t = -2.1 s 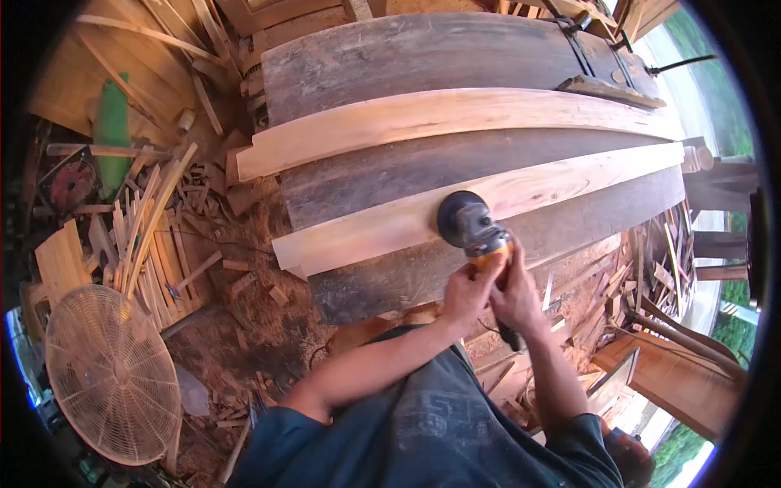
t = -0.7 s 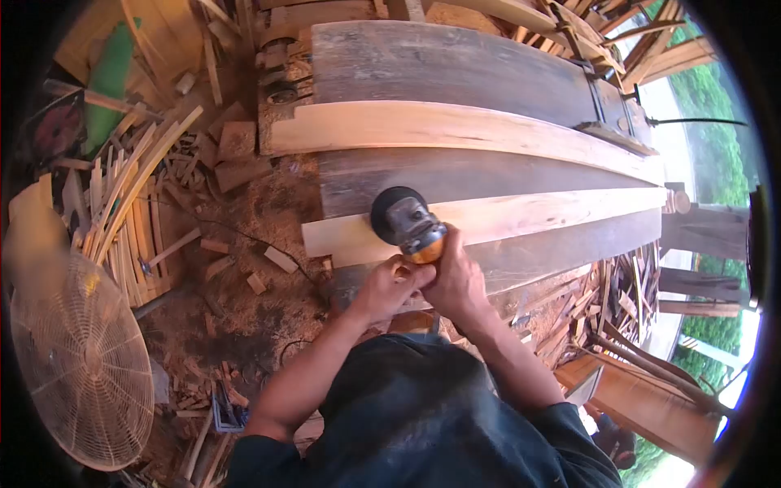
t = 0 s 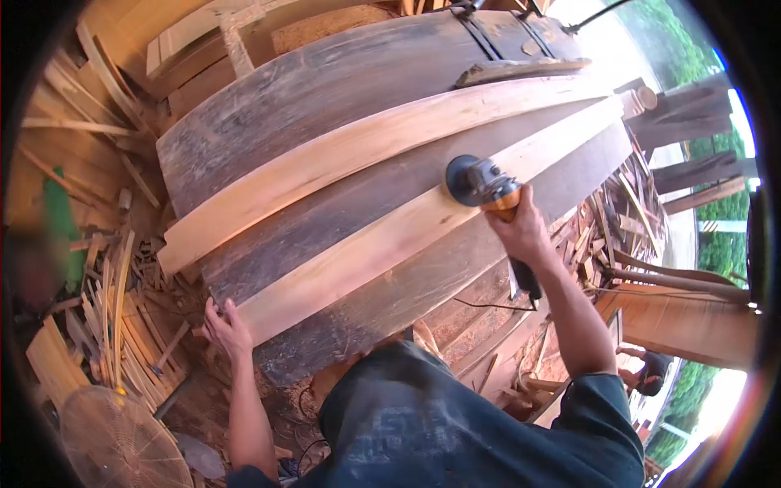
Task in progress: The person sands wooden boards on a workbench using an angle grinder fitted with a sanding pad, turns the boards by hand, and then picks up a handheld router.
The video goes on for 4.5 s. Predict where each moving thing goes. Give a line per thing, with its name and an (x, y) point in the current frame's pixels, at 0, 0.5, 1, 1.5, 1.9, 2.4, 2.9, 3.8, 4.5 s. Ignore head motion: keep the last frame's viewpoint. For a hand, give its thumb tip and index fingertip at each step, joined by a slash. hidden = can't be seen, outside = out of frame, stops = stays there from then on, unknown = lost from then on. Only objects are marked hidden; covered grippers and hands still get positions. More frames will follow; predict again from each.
angle grinder with sanding pad: (498, 195) (470, 210) (442, 251) (506, 221) (480, 243) (482, 230) (321, 324) (409, 255) (534, 171)
pale notched wooden board: (433, 213) (433, 213) (433, 213) (433, 213) (433, 213) (433, 213) (433, 213) (433, 213) (453, 200)
left hand: (229, 302)/(211, 299) (227, 302)/(214, 299) (227, 301)/(213, 297) (228, 302)/(213, 299) (227, 303)/(215, 298) (222, 305)/(213, 299) (218, 310)/(219, 308) stops
right hand: (488, 211)/(515, 192) (472, 235)/(492, 204) (443, 282)/(465, 250) (493, 240)/(520, 224) (474, 269)/(499, 241) (473, 250)/(498, 237) (333, 354)/(344, 309) (408, 284)/(434, 253) (529, 184)/(550, 173)

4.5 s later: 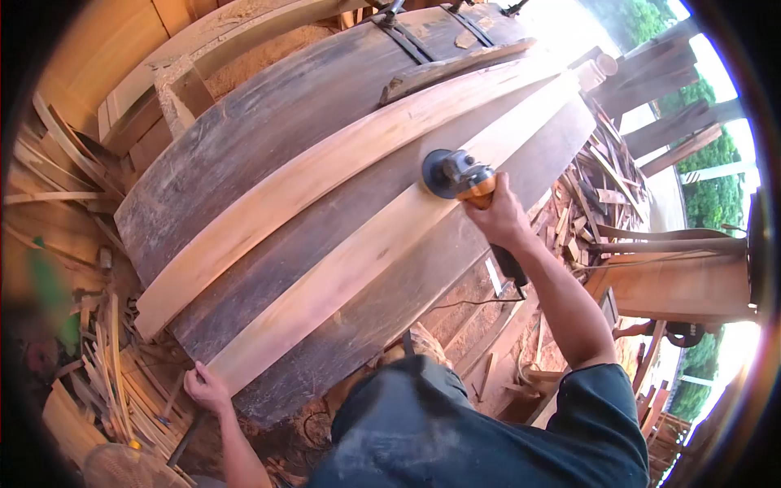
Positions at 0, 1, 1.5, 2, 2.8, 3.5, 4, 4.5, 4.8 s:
angle grinder with sanding pad: (472, 183) (372, 309) (440, 252) (416, 255) (481, 250) (469, 255) (296, 371) (330, 328) (464, 215)
pale notched wooden board: (403, 222) (334, 280) (356, 272) stops
left hand: (198, 362)/(200, 369) (268, 370)/(238, 344) (245, 352)/(235, 343) (244, 351)/(234, 342) (244, 350)/(235, 343) (231, 354)/(230, 343) (187, 378)/(189, 366) (237, 343)/(239, 330) (308, 296)/(301, 285)
right hand: (467, 200)/(492, 181) (382, 342)/(398, 294) (429, 276)/(457, 248) (416, 283)/(439, 247) (467, 276)/(493, 252) (454, 273)/(480, 256) (320, 399)/(318, 359) (347, 354)/(353, 316) (467, 238)/(483, 206)

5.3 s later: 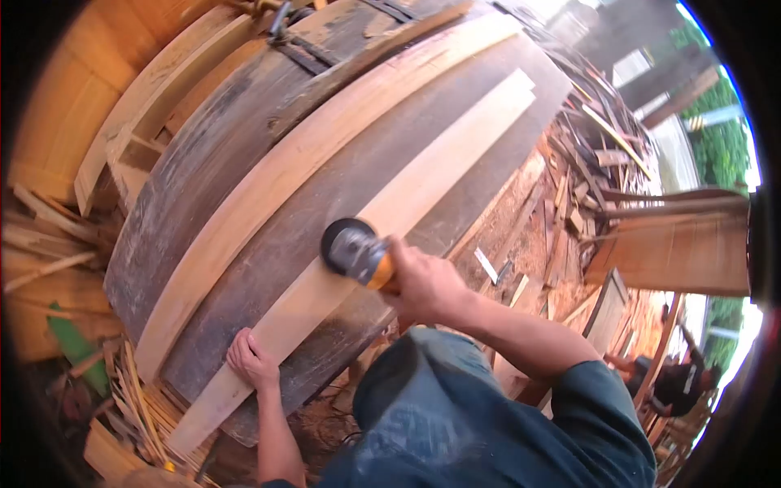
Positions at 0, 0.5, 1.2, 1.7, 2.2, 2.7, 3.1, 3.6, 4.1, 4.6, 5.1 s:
angle grinder with sanding pad: (369, 260) (488, 142) (527, 104) (525, 92) (541, 90) (376, 250) (490, 171) (363, 290) (414, 246) (335, 277) (526, 99)
left hand: (250, 336)/(247, 331) (304, 281)/(292, 278) (304, 282)/(293, 282) (302, 285)/(289, 286) (301, 282)/(292, 281) (375, 281)/(390, 268) (489, 180)/(497, 191) (355, 320)/(372, 306) (417, 262)/(426, 273) (339, 301)/(355, 297) (379, 212)/(357, 209)
right hand: (387, 291)/(396, 249) (489, 163)/(506, 139) (533, 122)/(541, 106) (531, 110)/(538, 95) (538, 101)/(551, 92) (397, 281)/(397, 222) (506, 192)/(500, 160) (390, 310)/(374, 259) (433, 268)/(423, 237) (363, 301)/(353, 251) (528, 115)/(539, 97)

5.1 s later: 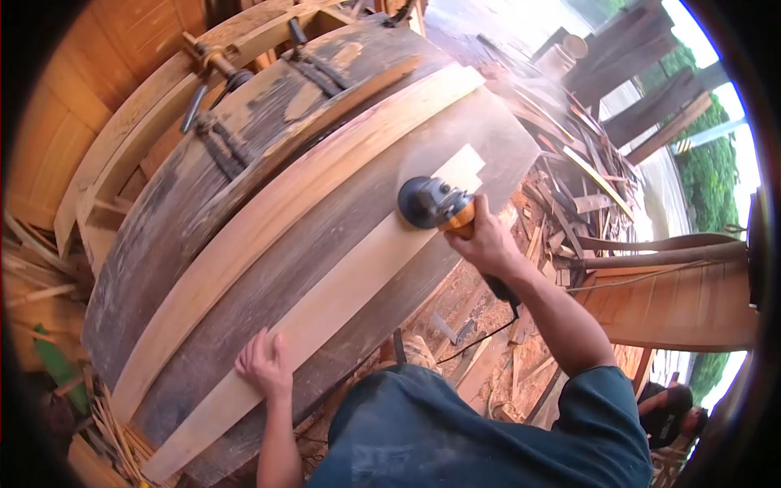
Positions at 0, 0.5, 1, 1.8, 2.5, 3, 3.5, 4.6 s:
angle grinder with sanding pad: (451, 209) (461, 200) (423, 255) (464, 230) (509, 167) (547, 165) (335, 328) (538, 173)
left hand: (281, 338)/(263, 332) (279, 337)/(263, 335) (278, 336)/(265, 334) (279, 336)/(265, 334) (276, 336)/(263, 337) (278, 334)/(264, 334) (234, 366)/(237, 354) (265, 352)/(246, 349)
right hand: (450, 232)/(471, 203) (465, 224)/(480, 195) (428, 287)/(447, 250) (465, 255)/(484, 227) (506, 187)/(521, 172) (540, 178)/(558, 170) (348, 357)/(356, 311) (528, 184)/(551, 170)

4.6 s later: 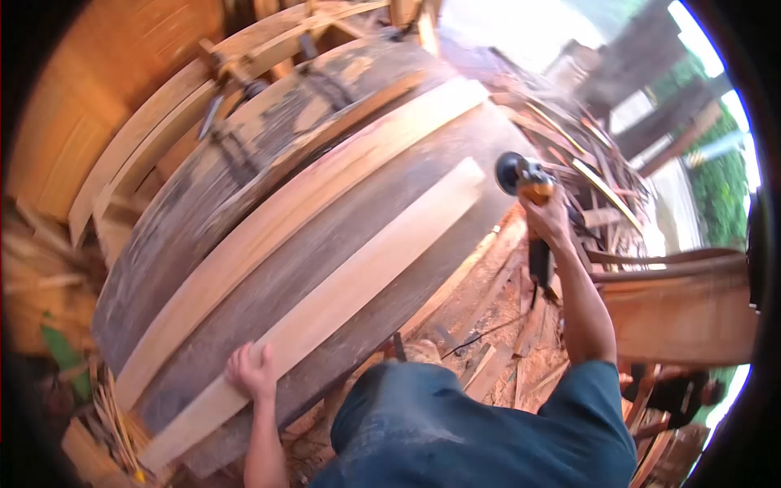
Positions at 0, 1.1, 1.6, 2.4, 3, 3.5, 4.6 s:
angle grinder with sanding pad: (535, 185) (194, 445) (262, 397) (365, 297) (529, 168) (416, 286) (372, 321)
pale notched wooden board: (342, 295) (153, 457) (333, 301) (333, 301) (333, 301) (333, 301) (258, 376)
left hand: (266, 347)/(249, 344) (160, 424)/(157, 418) (162, 424)/(156, 416) (257, 356)/(246, 347) (264, 353)/(248, 347) (263, 354)/(248, 349) (260, 408)/(224, 382)
right hand: (524, 197)/(549, 182) (209, 460)/(196, 435) (262, 415)/(273, 397) (364, 323)/(390, 294) (519, 182)/(543, 173) (428, 312)/(438, 280) (375, 347)/(390, 308)

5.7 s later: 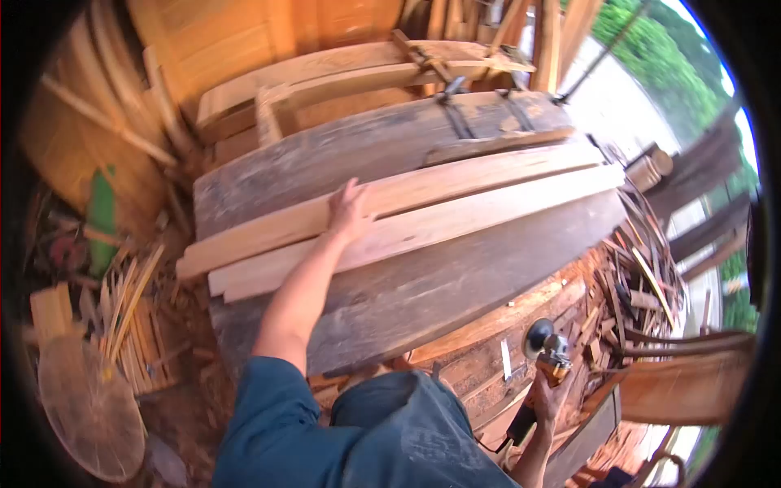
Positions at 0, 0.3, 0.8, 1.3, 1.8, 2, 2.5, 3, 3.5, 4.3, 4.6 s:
angle grinder with sanding pad: (552, 359) (555, 379) (562, 358) (557, 331) (457, 267) (454, 258) (548, 210) (540, 218) (536, 217) (360, 296) (238, 335)
pale notched wooden board: (421, 229) (421, 229) (421, 229) (465, 213) (452, 247) (442, 268) stops
curved orange-toned wooden board: (397, 193) (414, 188) (425, 171) (391, 193) stops
left hand: (378, 222)/(367, 187) (375, 220)/(379, 176) (391, 208)/(390, 163) (412, 255)/(404, 213) (345, 289)/(329, 271) (322, 296)/(308, 280) (323, 294)/(313, 288) (322, 296)/(310, 290) (321, 295)/(310, 290) (214, 343)/(222, 341) (213, 366)/(224, 367)
right hand: (541, 373)/(558, 365) (544, 390)/(563, 382) (552, 367)/(567, 365) (548, 343)/(566, 335) (460, 290)/(475, 262) (458, 281)/(473, 255) (540, 221)/(556, 213) (540, 234)/(554, 223) (535, 234)/(549, 224) (353, 317)/(375, 292) (241, 356)/(253, 330)

